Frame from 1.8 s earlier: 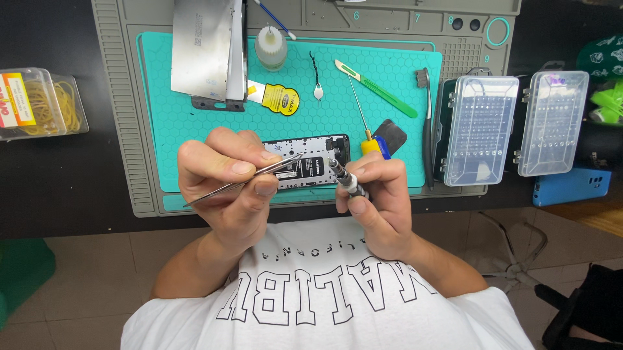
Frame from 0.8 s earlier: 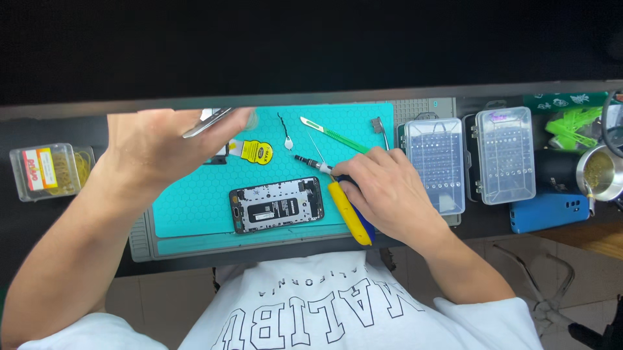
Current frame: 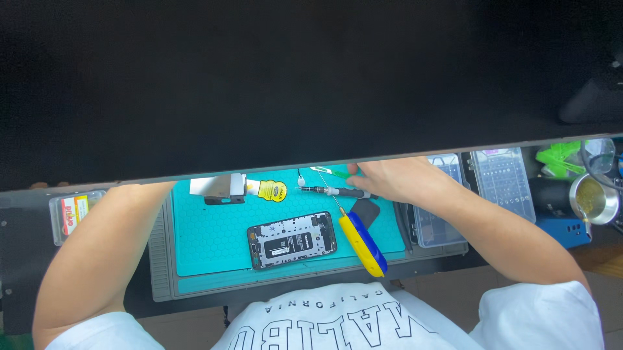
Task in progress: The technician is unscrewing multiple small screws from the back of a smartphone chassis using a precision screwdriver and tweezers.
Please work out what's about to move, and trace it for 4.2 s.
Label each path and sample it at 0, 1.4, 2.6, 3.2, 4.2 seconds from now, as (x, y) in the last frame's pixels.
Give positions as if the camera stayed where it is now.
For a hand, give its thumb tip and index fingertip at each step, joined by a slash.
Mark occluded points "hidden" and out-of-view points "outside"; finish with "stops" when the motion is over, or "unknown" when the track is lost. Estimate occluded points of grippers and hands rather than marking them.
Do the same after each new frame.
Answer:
black and silver precision screwdriver: (335, 192) (311, 207) hidden hidden hidden
left hand: (202, 115)/(198, 123) (263, 256)/(253, 258) (265, 253)/(253, 255) (269, 257)/(258, 253) (278, 258)/(267, 256)
right hand: (354, 182)/(362, 179) (313, 210)/(318, 194) (287, 227)/(286, 224) (280, 229)/(271, 234) (277, 230)/(274, 224)

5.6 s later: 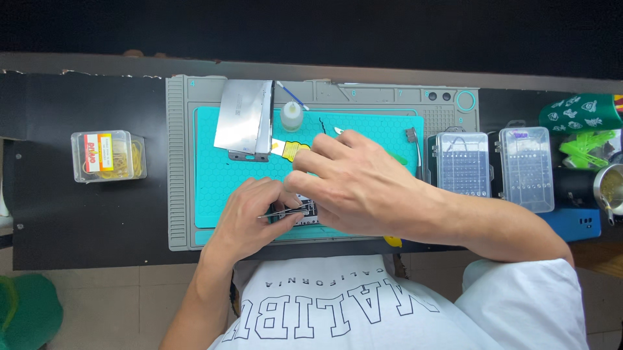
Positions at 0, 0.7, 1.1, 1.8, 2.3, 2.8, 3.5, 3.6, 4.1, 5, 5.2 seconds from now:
right hand: (318, 184)/(312, 190) (305, 184)/(316, 188) (309, 193)/(308, 193) (315, 185)/(312, 186) (300, 182)/(312, 177) (311, 184)/(316, 176) (297, 174)/(330, 183) (316, 174)/(318, 183) (298, 176)/(324, 179) (309, 183)/(308, 177) (305, 179)/(317, 180)

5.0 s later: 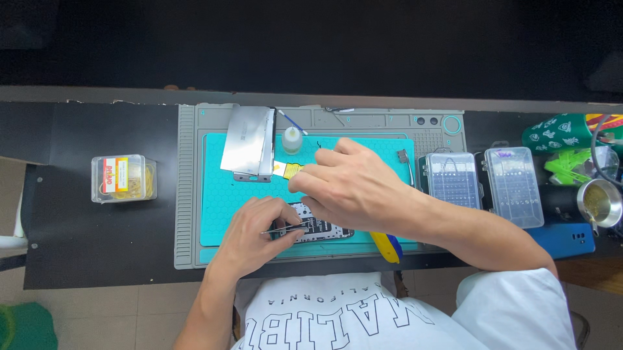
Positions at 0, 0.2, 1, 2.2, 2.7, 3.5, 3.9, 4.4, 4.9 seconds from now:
curved metal tweezers: (285, 228) (284, 228) (285, 230) (271, 202) (276, 207) (275, 206) (278, 198) stops
black and silver precision screwdriver: hidden hidden (308, 190) (367, 197) (369, 200) (367, 199) (373, 195) (378, 194) (385, 198)
left hand: (303, 240)/(295, 229) (302, 239)/(296, 228) (301, 237)/(293, 230) (295, 205)/(275, 198) (302, 214)/(280, 205) (300, 208)/(279, 206) (303, 200)/(283, 199) (308, 199)/(290, 198) (308, 203)/(290, 201)
right hand: (308, 201)/(307, 195) (304, 196)/(316, 197) (307, 199)/(313, 189) (392, 214)/(396, 208) (388, 218)/(394, 210) (386, 218)/(394, 211) (391, 215)/(402, 211) (394, 213)/(408, 212) (397, 213)/(411, 213)

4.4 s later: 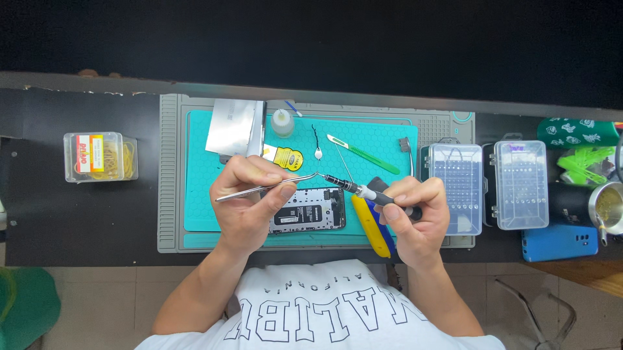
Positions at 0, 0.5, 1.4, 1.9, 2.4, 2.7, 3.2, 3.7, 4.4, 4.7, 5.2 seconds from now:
black and silver precision screwdriver: (368, 193) (376, 198) (354, 190) (354, 190) (354, 191) (383, 170) (352, 160) stops
left hand: (294, 190)/(275, 188) (295, 194)/(274, 191) (279, 106)/(265, 109) (259, 99)/(248, 109) (275, 95)/(258, 80) (268, 99)/(254, 113) (271, 117)/(266, 112) (273, 120)/(262, 116) (281, 116)/(264, 118) (283, 112)/(268, 112) (279, 111)/(265, 114)
right hand: (388, 208)/(403, 208) (391, 208)/(406, 209) (361, 201)/(368, 204) (361, 203)/(367, 205) (361, 205)/(367, 205) (384, 195)/(391, 191) (382, 170)/(386, 164) (376, 165)/(381, 164) (403, 123)/(416, 147) (428, 140)/(392, 123) (398, 123)/(407, 138)

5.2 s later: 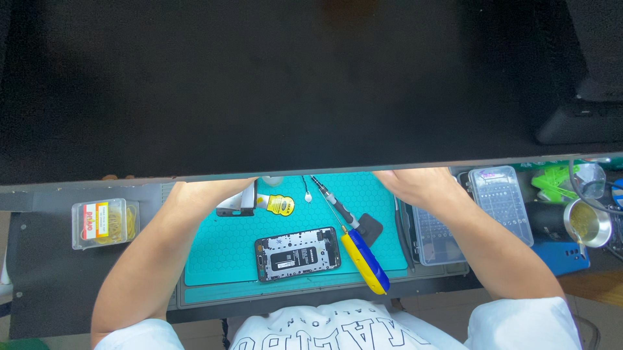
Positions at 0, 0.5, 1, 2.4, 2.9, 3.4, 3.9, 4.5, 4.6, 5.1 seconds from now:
curved metal tweezers: hidden hidden (268, 193) (227, 275) stops
black and silver precision screwdriver: (335, 202) (335, 202) (335, 202) (284, 233) (274, 235) (237, 244) hidden hidden hidden hidden
green-handled scalpel: hidden hidden (331, 217) (297, 221) (297, 221) hidden hidden hidden hidden hidden
left hand: (266, 163)/(254, 167) (272, 163)/(268, 154) (283, 197)/(285, 197) (245, 266)/(234, 269) stops
right hand: (375, 163)/(385, 175) (370, 161)/(375, 180) (346, 223)/(349, 217) (294, 238)/(308, 221) (286, 242)/(300, 233) (250, 255)/(277, 239) (253, 243)/(249, 255) (269, 247)/(258, 248) (253, 263)/(271, 244) (270, 251)/(262, 246)

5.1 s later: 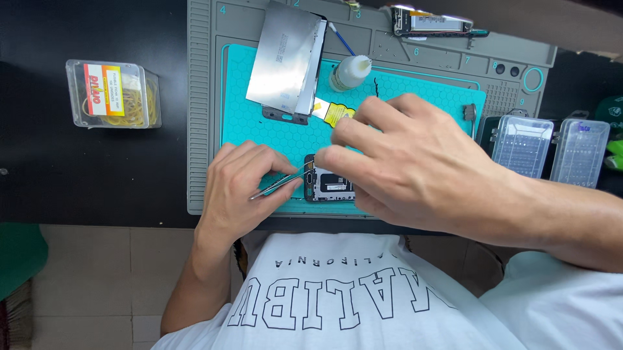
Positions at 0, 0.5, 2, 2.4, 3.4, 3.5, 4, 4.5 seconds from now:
black and silver precision screwdriver: hidden hidden (333, 160) (334, 159) (338, 156) (338, 156) (338, 157) (362, 150)
right hand: (349, 171)/(343, 163) (353, 163)/(356, 163) (332, 167)/(358, 157) (341, 153)/(356, 159) (338, 166)/(365, 157) (348, 160)/(350, 155) (343, 167)/(364, 155) (382, 149)/(390, 151)

